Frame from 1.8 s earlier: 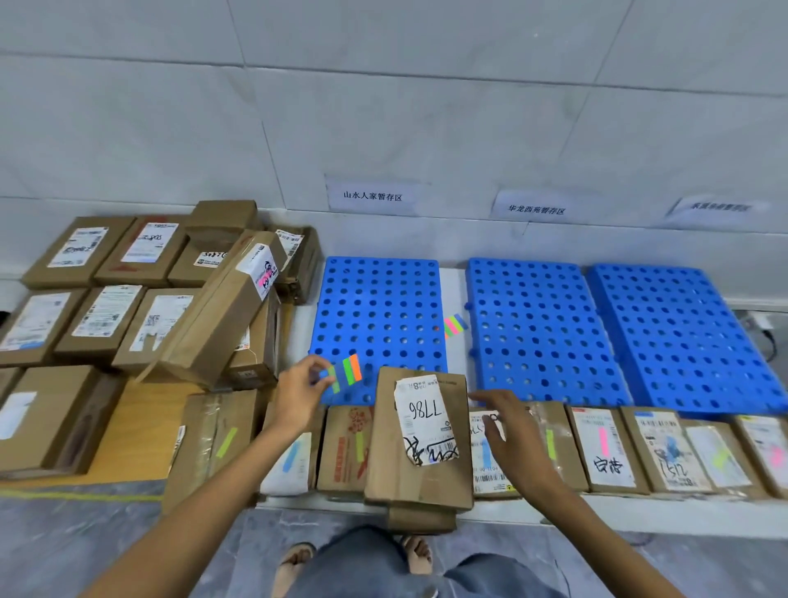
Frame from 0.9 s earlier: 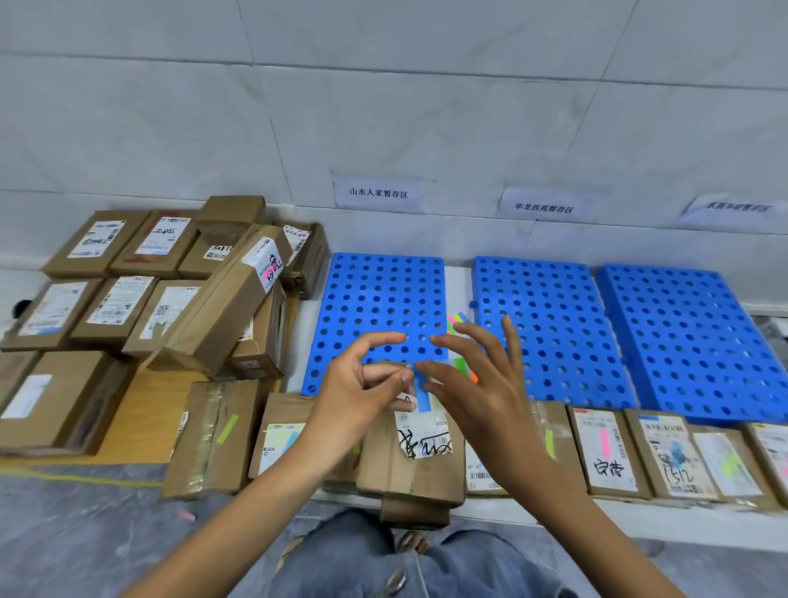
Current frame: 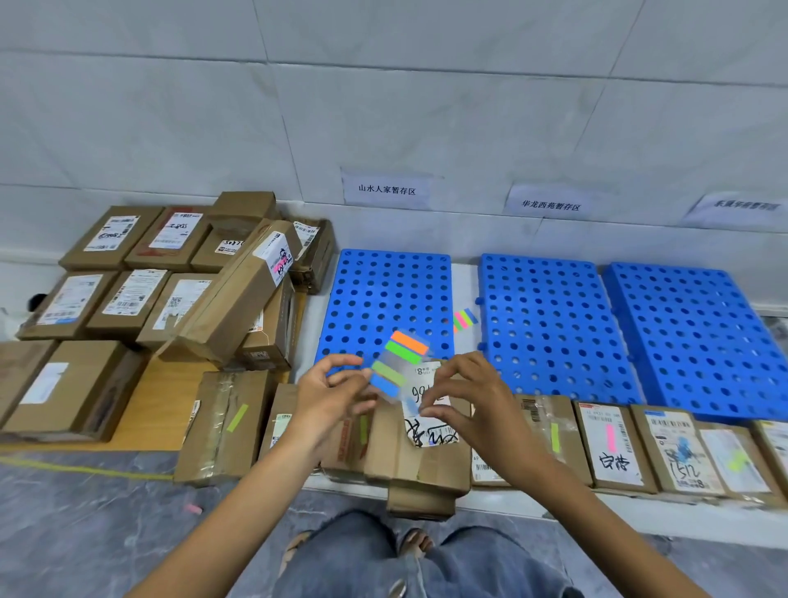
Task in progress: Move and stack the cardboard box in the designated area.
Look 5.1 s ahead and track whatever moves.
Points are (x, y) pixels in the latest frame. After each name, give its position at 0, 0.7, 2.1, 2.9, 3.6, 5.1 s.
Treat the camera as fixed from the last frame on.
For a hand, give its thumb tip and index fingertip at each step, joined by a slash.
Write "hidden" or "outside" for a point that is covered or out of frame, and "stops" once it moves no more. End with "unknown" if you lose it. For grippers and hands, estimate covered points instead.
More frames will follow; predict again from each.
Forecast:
cardboard box marked 7786: (420, 432) (420, 425) (131, 399) (128, 411) stops
plain cardboard box with small white label: (68, 387) (68, 387) (68, 387) (13, 355) (345, 366) (418, 447)
clear sheet of blue, green and orange sticky tabs: (398, 364) (357, 412) (340, 420) (340, 420) (340, 420) (417, 391)
blue sticky tab: (412, 408) (425, 407) (146, 388) (138, 394) (130, 400) (130, 400)
left hand: (368, 373)/(362, 364) (377, 407)/(373, 390) (71, 397)/(81, 369) outside (307, 390)/(315, 370) (397, 388)/(395, 368)
right hand: (419, 407)/(423, 408) (416, 420)/(447, 359) (145, 402)/(137, 365) (33, 376)/(22, 356) (375, 375)/(368, 347) (414, 391)/(407, 372)

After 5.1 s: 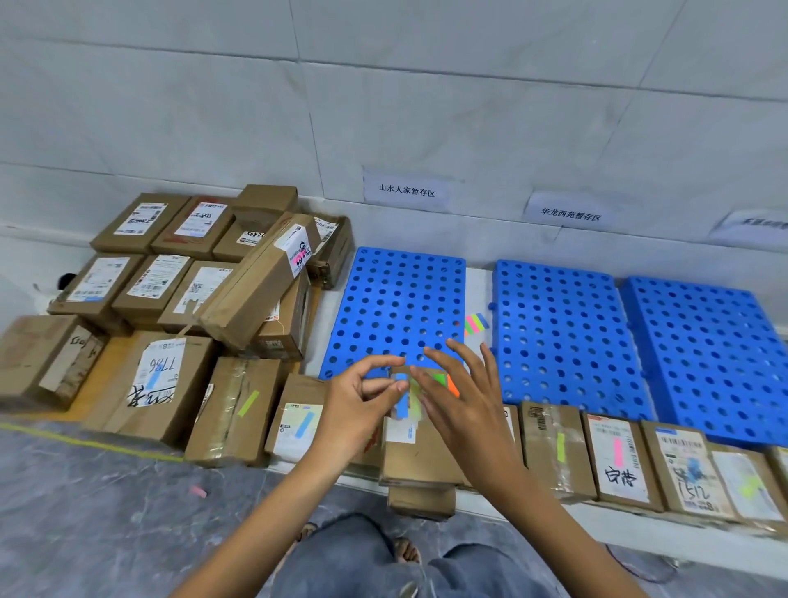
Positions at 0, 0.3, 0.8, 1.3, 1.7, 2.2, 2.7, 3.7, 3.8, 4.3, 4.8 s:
plain cardboard box with small white label: (421, 444) (421, 444) (423, 426) (353, 339) (81, 326) (92, 340) (91, 363) stops
cardboard box with red print: (43, 359) (43, 359) (43, 359) (43, 359) (43, 359) (43, 359) (39, 359) (140, 237) (234, 270) (401, 421) (401, 422)
clear sheet of blue, green and orange sticky tabs: (425, 387) (403, 376) (355, 399) (350, 400) stops
yellow sticky tab: (415, 401) (411, 412) (406, 426) (333, 337) (56, 325) (65, 337) (71, 360) stops
left hand: (406, 382)/(405, 362) (379, 373)/(373, 363) (363, 403)/(360, 389) (326, 341)/(317, 319) (29, 325)/(32, 313) (30, 334)/(29, 310) (3, 337)/(19, 324) (58, 244)/(22, 200) (172, 278)/(150, 236) (375, 399)/(366, 385) (399, 291)/(395, 283)
right hand: (422, 387)/(417, 367) (424, 395)/(422, 397) (405, 408)/(415, 374) (359, 348)/(399, 275) (73, 339)/(109, 270) (64, 350)/(88, 301) (40, 345)/(57, 322) (124, 255)/(108, 222) (227, 285)/(211, 255) (434, 423)/(427, 416) (480, 304)/(494, 317)

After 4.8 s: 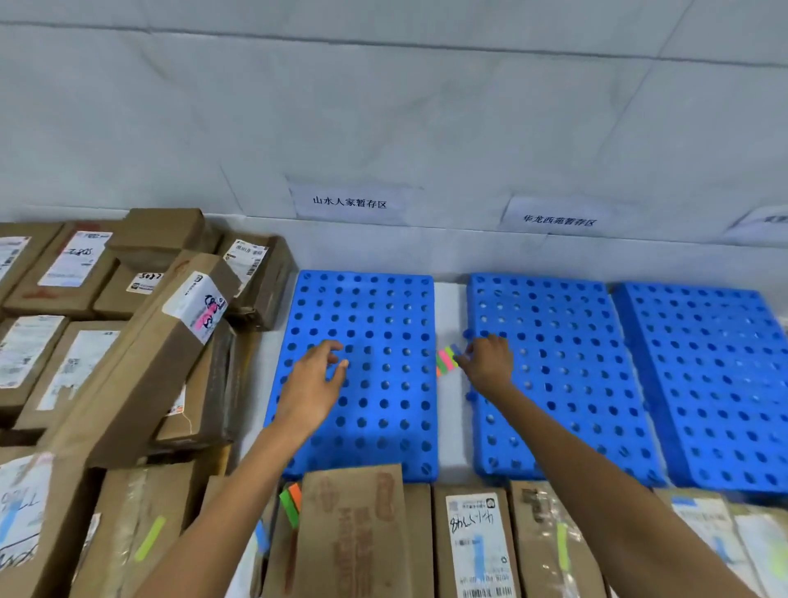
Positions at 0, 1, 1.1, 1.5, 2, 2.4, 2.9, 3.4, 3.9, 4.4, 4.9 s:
cardboard box with red print: (352, 536) (352, 536) (352, 536) (352, 536) (352, 536) (352, 536) (352, 536) (352, 536) (352, 536) (361, 537) (273, 505)
pad of yellow, pink, green and orange sticky tabs: (448, 359) (460, 350) (453, 349) (384, 383) (373, 442) (365, 486) (380, 508) (378, 491) (356, 427) (311, 418) (305, 419)
pink sticky tab: hidden hidden hidden hidden hidden hidden hidden (363, 570) (356, 510) (363, 530) (267, 495)
left hand: (346, 359)/(342, 345) (320, 370)/(328, 363) (333, 372)/(341, 361) (341, 419)/(361, 406) (286, 530)/(274, 470) outside/(316, 553) outside/(339, 551) (341, 565)/(343, 505) (317, 460)/(315, 435) (299, 436)/(300, 413) (222, 496)/(187, 426)
right hand: (452, 349)/(470, 362) (463, 341)/(473, 331) (458, 342)/(466, 328) (401, 423)/(424, 393) (367, 548)/(366, 502) (354, 594)/(341, 533) (351, 595)/(367, 582) (357, 561)/(364, 543) (372, 510)/(368, 514) (354, 510)/(369, 459) (265, 508)/(320, 405)

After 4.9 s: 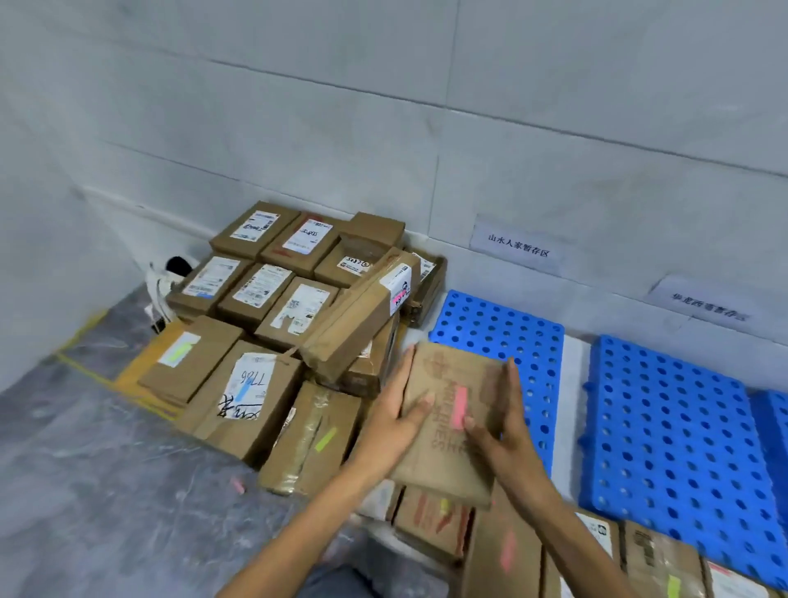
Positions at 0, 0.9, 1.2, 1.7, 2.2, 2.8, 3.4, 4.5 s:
cardboard box with red print: (451, 422) (95, 332) (126, 348) stops
cardboard box with blue-striped shipping label: (211, 280) (211, 280) (211, 280) (184, 260) (263, 223) (481, 483) (490, 507) (490, 507)
clear sheet of blue, green and orange sticky tabs: (410, 457) (410, 457) (410, 457) (410, 457) (410, 457) (410, 457) (459, 436) (455, 427)
pink sticky tab: (459, 407) (100, 315) (132, 337) stops
left hand: (438, 392)/(416, 343) (72, 307)/(80, 286) (116, 312)/(125, 306) (154, 263)/(150, 251) (226, 244)/(195, 219) (400, 464)/(395, 437) (434, 428)/(439, 414) (422, 429)/(427, 432)
right hand: (460, 413)/(509, 357) (130, 308)/(124, 300) (188, 291)/(185, 283) (184, 272)/(187, 255) (286, 236)/(303, 203) (507, 495)/(521, 470) (496, 449)/(492, 411) (486, 492)/(490, 495)

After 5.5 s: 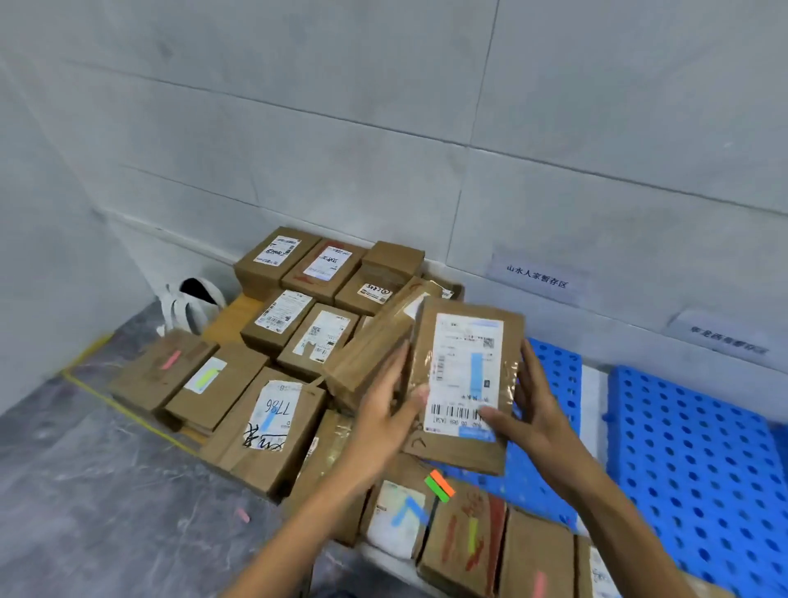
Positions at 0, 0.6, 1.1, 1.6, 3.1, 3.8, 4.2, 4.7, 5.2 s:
cardboard box with blue-striped shipping label: (463, 383) (193, 274) (225, 305) stops
cardboard box with densely printed label: (281, 316) (281, 316) (281, 316) (272, 310) (509, 529) (529, 553) stops
clear sheet of blue, green and orange sticky tabs: (431, 494) hidden hidden hidden (419, 482) (504, 470) (510, 483) (510, 491) (440, 452)
blue sticky tab: (477, 375) (208, 274) (235, 306) stops
left hand: (436, 386)/(415, 339) (164, 266)/(162, 254) (199, 295)/(203, 284) (249, 320)/(253, 297) (426, 510)/(407, 481) (488, 463)/(494, 455) (503, 476)/(508, 467) (508, 496)/(514, 508) (422, 465)/(426, 474)
right hand: (483, 416)/(519, 337) (265, 296)/(259, 291) (272, 319)/(278, 310) (274, 316)/(283, 304) (531, 549)/(546, 526) (530, 484)/(522, 450) (524, 483)/(518, 449) (519, 504)/(524, 504) (529, 509)/(537, 514)

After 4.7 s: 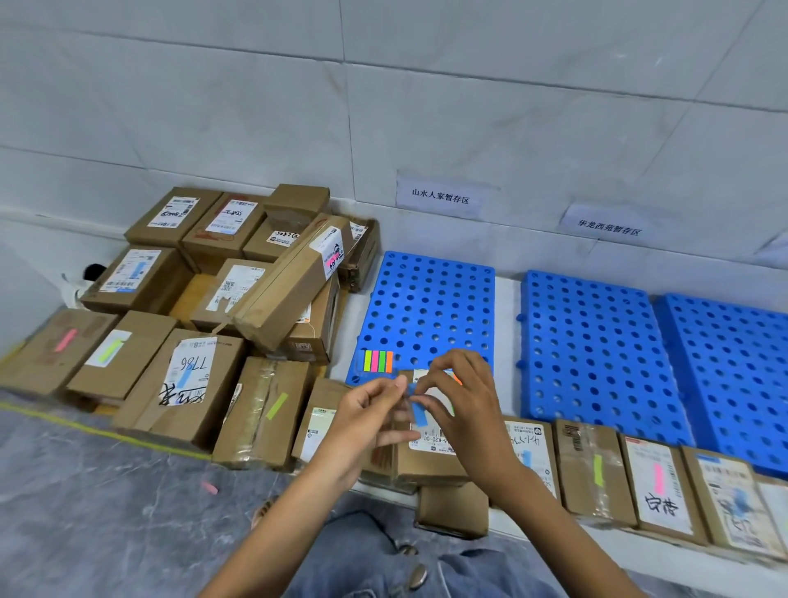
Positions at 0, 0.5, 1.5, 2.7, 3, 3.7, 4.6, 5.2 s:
cardboard box with densely printed label: (431, 432) (431, 432) (269, 221) (176, 282) stops
cardboard box with torn label: (233, 292) (233, 292) (233, 292) (233, 292) (233, 292) (233, 292) (237, 292) (215, 230)
long narrow cardboard box: (293, 281) (293, 281) (293, 281) (293, 281) (293, 281) (283, 250) (276, 221) (276, 221)
clear sheet of blue, green and orange sticky tabs: (425, 388) (369, 374) (369, 414) stops
blue sticky tab: (419, 413) (428, 405) (288, 231) (179, 281) stops
left hand: (407, 383)/(415, 394) (342, 382)/(345, 390) (228, 227)/(225, 199) (188, 235)/(199, 219) (272, 315)/(285, 295) (226, 285)/(218, 240) (216, 307)/(213, 284) (165, 229)/(171, 203)
right hand: (415, 387)/(421, 386) (436, 396)/(441, 397) (290, 253)/(323, 184) (327, 275)/(306, 271) (390, 352)/(374, 351) (309, 246)/(324, 230) (230, 286)/(238, 279) (237, 241)/(222, 221)

